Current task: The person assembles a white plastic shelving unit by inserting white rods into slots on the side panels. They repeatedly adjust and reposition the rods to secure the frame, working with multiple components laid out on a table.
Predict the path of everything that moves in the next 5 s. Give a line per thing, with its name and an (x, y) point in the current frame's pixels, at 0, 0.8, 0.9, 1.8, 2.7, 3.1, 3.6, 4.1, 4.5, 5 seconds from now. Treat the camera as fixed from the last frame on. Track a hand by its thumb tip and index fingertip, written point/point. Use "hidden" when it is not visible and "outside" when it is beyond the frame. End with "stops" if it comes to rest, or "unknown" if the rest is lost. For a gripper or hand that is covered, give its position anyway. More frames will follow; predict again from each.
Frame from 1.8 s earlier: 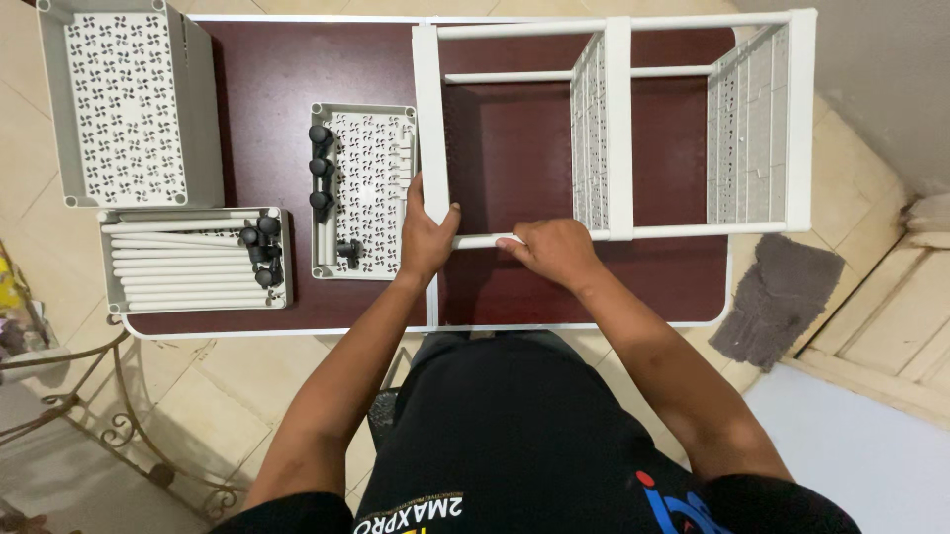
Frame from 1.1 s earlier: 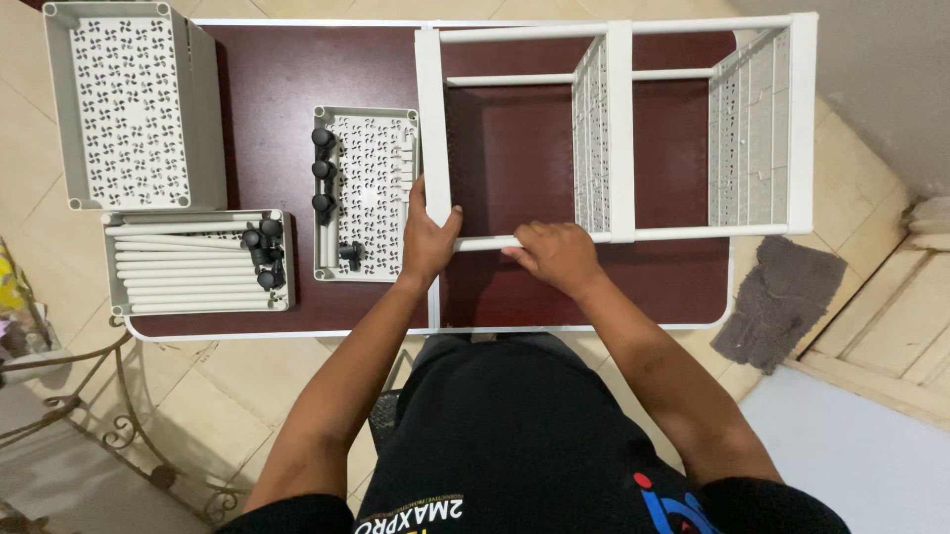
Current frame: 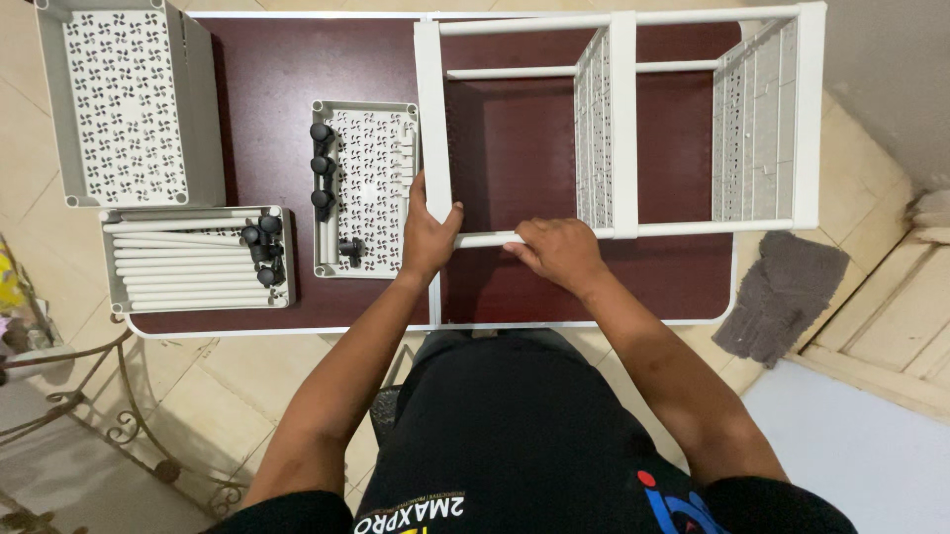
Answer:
white plastic shelving unit: (615, 128) (614, 128) (614, 128) (614, 130) (614, 127) (618, 124) (611, 123) (635, 145) (660, 136) (670, 112)
left hand: (459, 206)/(425, 169) (458, 208)/(426, 173) (458, 207)/(425, 173) (458, 207)/(425, 173) (460, 205)/(428, 168) (435, 186)/(425, 168) (451, 263)/(423, 206) (439, 246)/(412, 185) (452, 201)/(419, 146) (466, 141)/(437, 95)
right hand: (506, 248)/(529, 242) (511, 249)/(520, 234) (511, 251)/(517, 236) (508, 247)/(524, 242) (503, 244)/(529, 241) (539, 241)/(538, 223) (560, 229)/(569, 217) (569, 168)/(586, 152) (579, 108)/(593, 58) (539, 204)/(548, 186)

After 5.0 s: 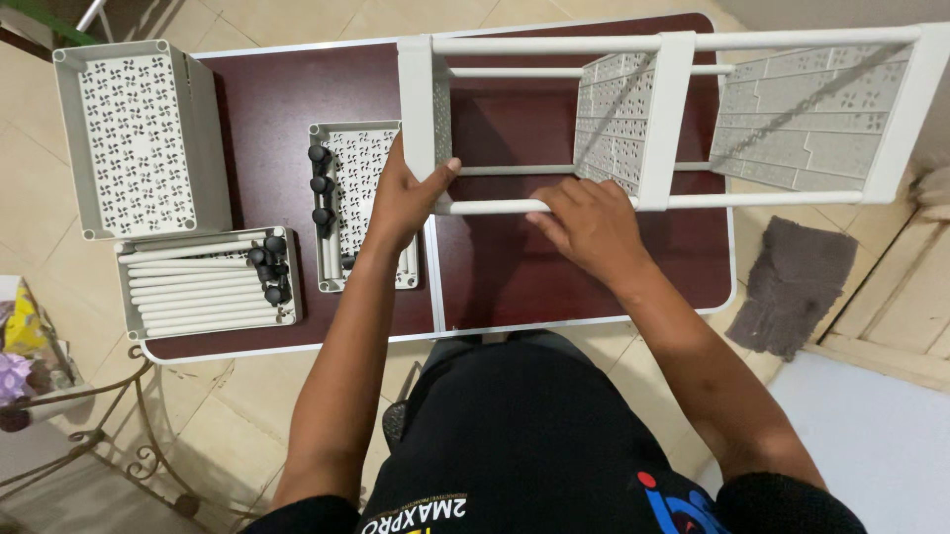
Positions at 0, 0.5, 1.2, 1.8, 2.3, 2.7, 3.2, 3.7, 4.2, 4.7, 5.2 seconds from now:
white plastic shelving unit: (650, 122) (641, 122) (645, 123) (656, 127) (657, 126) (667, 112) (667, 111) (664, 102) (656, 104) (655, 108) (659, 99)
left hand: (456, 163)/(427, 121) (454, 160)/(436, 136) (445, 150)/(434, 134) (459, 151)/(434, 132) (464, 151)/(444, 133) (483, 157)/(458, 85) (484, 147)/(500, 116) (494, 158)/(497, 124) (494, 165)/(495, 131) (496, 166)/(495, 129) (496, 168)/(486, 165)
right hand: (530, 218)/(538, 200) (533, 208)/(548, 199) (539, 206)/(546, 191) (506, 217)/(539, 209) (510, 210)/(545, 212) (506, 214)/(514, 189) (497, 205)/(527, 200) (508, 202)/(517, 182) (514, 196)/(549, 186) (517, 198)/(548, 196) (530, 194)/(567, 188)

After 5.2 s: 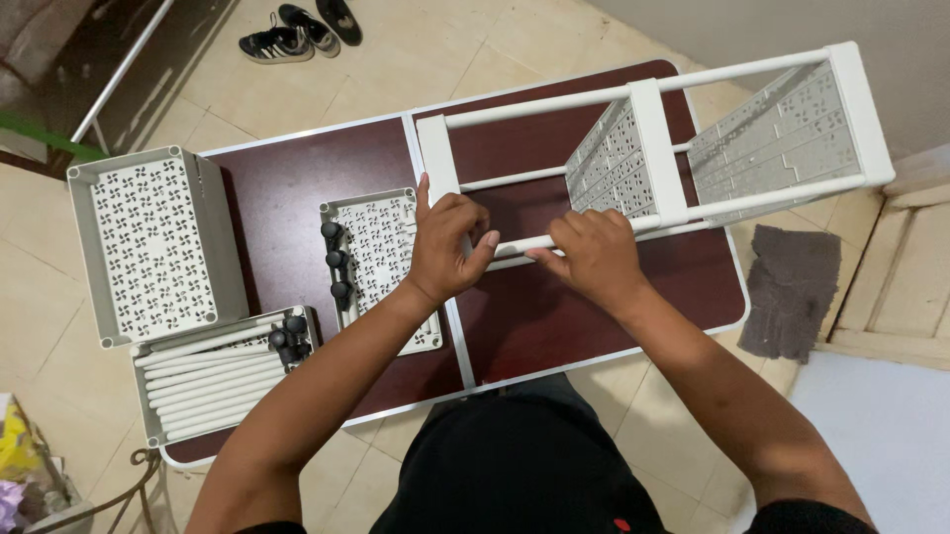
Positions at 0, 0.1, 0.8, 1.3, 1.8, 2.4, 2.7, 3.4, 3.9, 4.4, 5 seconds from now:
white plastic shelving unit: (638, 159) (639, 158) (642, 170) (652, 169) (654, 181) (652, 182) (648, 185) (646, 185) (645, 178) (651, 175) (650, 165)
right hand: (528, 254)/(563, 244) (526, 256)/(565, 248) (536, 257)/(547, 237) (551, 263)/(583, 249) (546, 270)/(588, 266) (526, 275)/(556, 263) (520, 277)/(561, 268) (561, 272)/(575, 251) (562, 265)/(605, 258) (566, 265)/(577, 245) (535, 266)/(578, 259)

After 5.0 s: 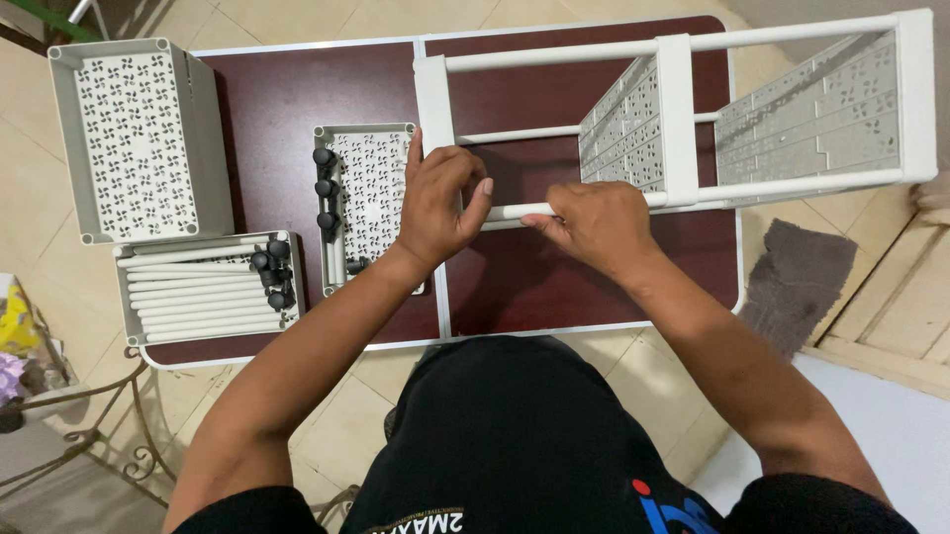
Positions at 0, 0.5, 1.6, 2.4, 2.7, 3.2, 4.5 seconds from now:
right hand: (522, 222)/(567, 220) (524, 220)/(549, 208) (499, 223)/(531, 219) (497, 227)/(536, 216) (495, 224)/(531, 218) (497, 219)/(526, 213) (493, 212)/(515, 199)

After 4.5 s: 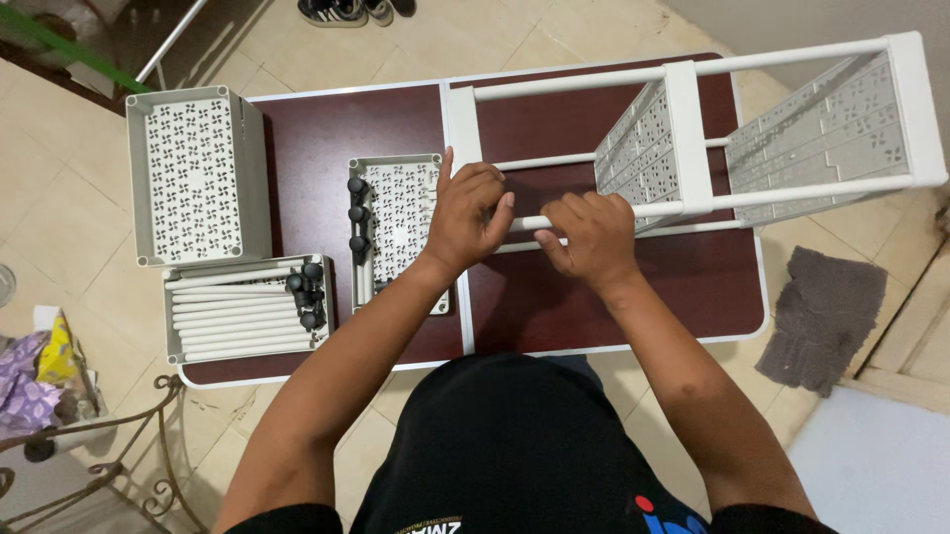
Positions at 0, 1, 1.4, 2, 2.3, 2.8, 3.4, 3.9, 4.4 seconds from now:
white plastic shelving unit: (671, 144) (679, 161) (681, 172) (683, 180) (688, 183) (689, 184) (689, 173) (684, 160) (677, 156)
left hand: (509, 197)/(501, 205) (512, 202)/(506, 208) (513, 208)/(505, 217) (514, 214)/(506, 222) (514, 214)/(506, 220) (517, 214)/(507, 222) (523, 207)/(513, 214) stops
right hand: (527, 231)/(548, 219) (548, 241)/(556, 229) (572, 245)/(594, 236) (565, 249)/(600, 246) (572, 257)/(597, 243) (566, 251)/(602, 247) (579, 241)/(590, 232) (567, 230)/(601, 227) (561, 233)/(599, 230)

